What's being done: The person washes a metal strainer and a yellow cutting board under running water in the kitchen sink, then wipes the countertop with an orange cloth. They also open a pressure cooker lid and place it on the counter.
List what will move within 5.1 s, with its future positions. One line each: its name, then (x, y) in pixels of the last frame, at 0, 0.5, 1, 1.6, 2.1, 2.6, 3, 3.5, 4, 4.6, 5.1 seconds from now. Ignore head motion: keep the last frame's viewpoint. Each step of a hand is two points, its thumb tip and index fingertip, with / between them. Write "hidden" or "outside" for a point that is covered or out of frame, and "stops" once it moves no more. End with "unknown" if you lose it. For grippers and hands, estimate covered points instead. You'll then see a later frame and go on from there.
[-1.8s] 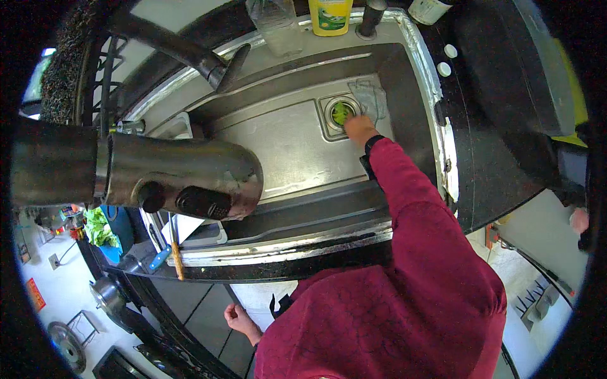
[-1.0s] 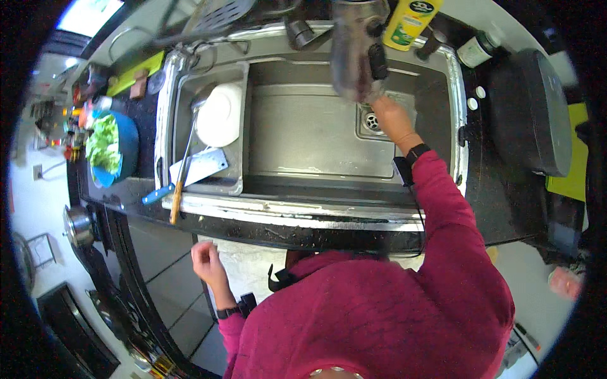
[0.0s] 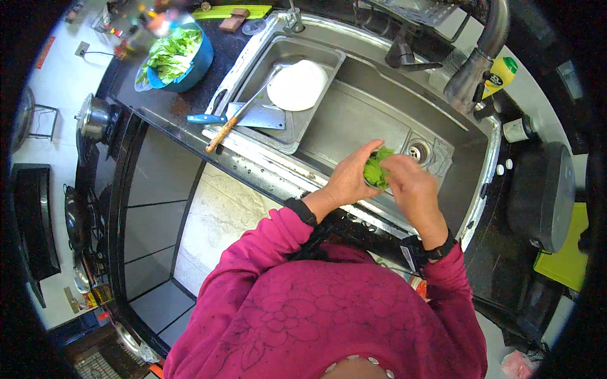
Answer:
metal sink strainer cup: (379, 170) (376, 154) (346, 141) (360, 166) (367, 173) (329, 139) (320, 135) (306, 45) hidden outside outside
bunch of green leaf scraps: (377, 168) (375, 151) (350, 138) (364, 164) (370, 171) (330, 136) (323, 132) (310, 38) hidden hidden hidden
left hand: (381, 187)/(380, 141) (373, 177)/(373, 125) (286, 99)/(292, 69) (267, 95)/(265, 96) (264, 91)/(263, 92) (307, 109)/(319, 106) (293, 132)/(291, 123) (162, 91)/(156, 87) (154, 106)/(152, 99) (162, 113)/(163, 105) (162, 112)/(162, 104)
right hand: (392, 176)/(390, 168) (401, 153)/(382, 145) (361, 146)/(338, 128) (373, 172)/(361, 151) (382, 179)/(373, 159) (350, 141)/(333, 127) (338, 140)/(323, 126) (312, 50)/(317, 35) unknown

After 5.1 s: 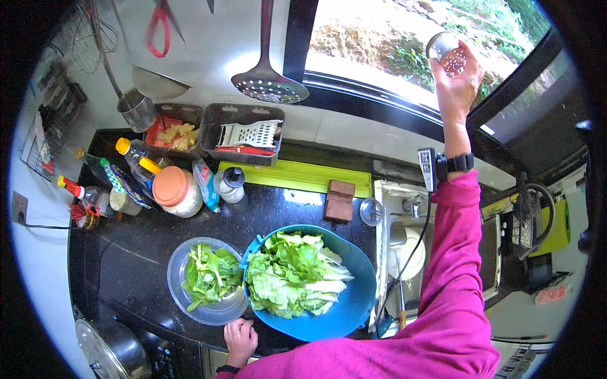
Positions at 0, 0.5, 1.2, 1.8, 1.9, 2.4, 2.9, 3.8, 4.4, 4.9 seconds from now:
metal sink strainer cup: (447, 54) (417, 272) (465, 310) (502, 286) (505, 289) (490, 275) (475, 261) (461, 269) stops
dark faucet lever handle: (487, 221) (487, 221) (487, 221) (487, 221) (487, 221) (483, 217) (474, 213) (458, 206) stops
left hand: (251, 329)/(250, 323) (248, 322)/(247, 318) (246, 346)/(250, 344) (451, 308)/(461, 302) (458, 295)/(468, 286) (478, 230)/(487, 214) (475, 239)/(475, 226) (456, 269)/(458, 268) stops
right hand: (432, 61)/(459, 42) (445, 273)/(406, 253) (476, 310)/(466, 303) (506, 290)/(504, 286) (507, 294)/(507, 285) (487, 285)/(494, 266) (474, 270)/(477, 252) (465, 261)/(460, 258) (470, 266)/(463, 261) (469, 264)/(469, 258)

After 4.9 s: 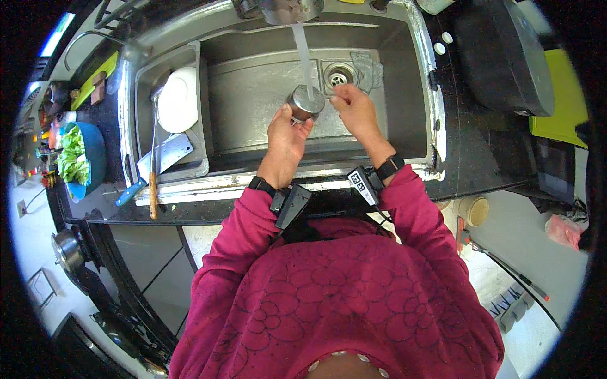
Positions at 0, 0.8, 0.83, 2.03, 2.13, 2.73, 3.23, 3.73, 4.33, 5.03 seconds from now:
metal sink strainer cup: (305, 102) (316, 101) (317, 100) (319, 111) (316, 112) (309, 110) (319, 106) (304, 109) (313, 108) (253, 114)
grey dishcloth: (367, 70) (367, 70) (367, 70) (367, 70) (367, 70) (367, 70) (367, 70) (364, 65) (354, 57) (328, 137)
left hand: (283, 105)/(291, 103) (323, 93)/(324, 90) (322, 93)/(324, 91) (309, 116)/(299, 107) (316, 119)/(307, 111) (302, 103)/(308, 101) (306, 100)/(313, 102) (299, 118)/(300, 114) (305, 105)/(304, 111) (240, 113)/(246, 115)
right hand: (331, 99)/(337, 88) (321, 110)/(316, 83) (322, 110)/(317, 83) (325, 127)/(321, 93) (328, 123)/(319, 93) (320, 118)/(308, 93) (316, 128)/(316, 89) (363, 72)/(369, 61) (358, 63)/(356, 61) (329, 136)/(326, 134)

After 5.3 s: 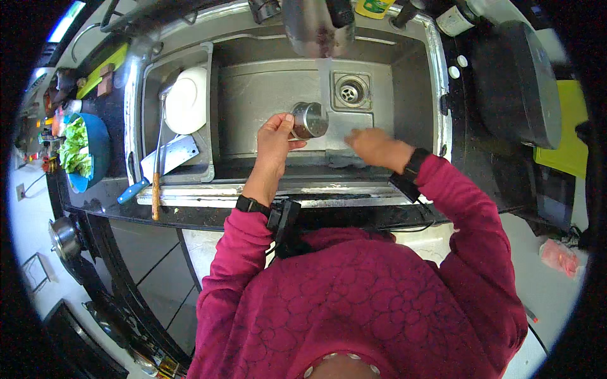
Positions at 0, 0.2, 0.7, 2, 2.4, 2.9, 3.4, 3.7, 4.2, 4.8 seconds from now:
metal sink strainer cup: (309, 120) (323, 124) (318, 122) (308, 115) (297, 120) (297, 119) (308, 118) (317, 129) (304, 126) (307, 124)
left hand: (289, 115)/(295, 117) (301, 118)/(307, 121) (311, 123)/(310, 122) (294, 109)/(305, 114) (281, 102)/(300, 116) (283, 103)/(301, 114) (293, 105)/(308, 115) (319, 120)/(304, 117) (316, 136)/(296, 122) (303, 120)/(306, 131)
right hand: (356, 152)/(355, 143) (332, 125)/(336, 111) (326, 109)/(324, 116) (312, 121)/(318, 116) (309, 142)/(310, 140) (308, 140)/(310, 135) (312, 131)/(327, 124) (358, 107)/(357, 94) (370, 121)/(368, 112) (315, 130)/(308, 128)

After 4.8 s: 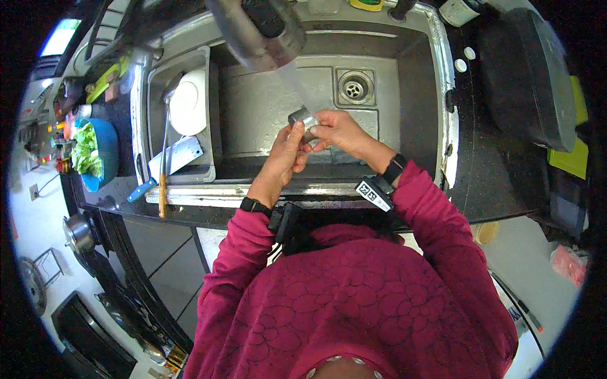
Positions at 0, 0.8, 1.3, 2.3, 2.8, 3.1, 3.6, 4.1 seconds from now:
metal sink strainer cup: (304, 124) (312, 129) (306, 127) (307, 118) (312, 119) (312, 126) (476, 130) hidden
left hand: (299, 120)/(305, 131) (296, 126)/(307, 127) (291, 112)/(309, 121) (291, 105)/(314, 119) (304, 123)/(310, 122) (262, 144)/(267, 137) (244, 165)/(250, 159) (249, 169)/(248, 165)
right hand: (312, 130)/(305, 128) (313, 129)/(303, 126) (304, 129)/(306, 130) (305, 133)/(312, 123) (313, 132)/(321, 128) (317, 140)/(317, 135) (464, 146)/(469, 140) (402, 102)/(423, 68)

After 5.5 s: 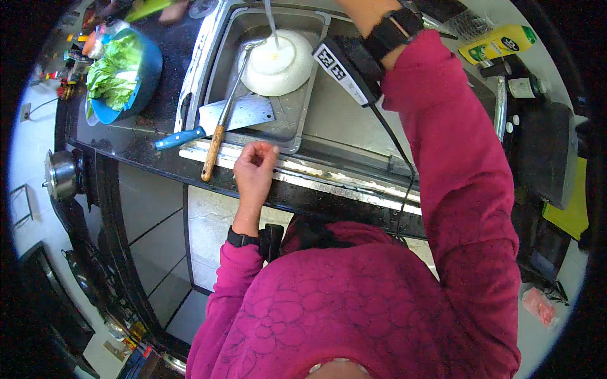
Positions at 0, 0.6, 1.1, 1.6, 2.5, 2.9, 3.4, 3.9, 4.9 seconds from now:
pull-out faucet spray head: hidden hidden hidden hidden hidden hidden (335, 17) (309, 8) (377, 75)
left hand: (277, 149)/(271, 150) (245, 152)/(240, 155) (250, 150)/(245, 152) (259, 153)/(254, 155) (263, 157)/(258, 158) (266, 158)/(262, 160) (270, 158)/(266, 159) (280, 155)/(274, 157) (298, 152)/(292, 154)
right hand: outside outside outside outside outside (333, 7)/outside (327, 41)/(342, 21) (298, 33)/(310, 13) (375, 132)/(378, 97)

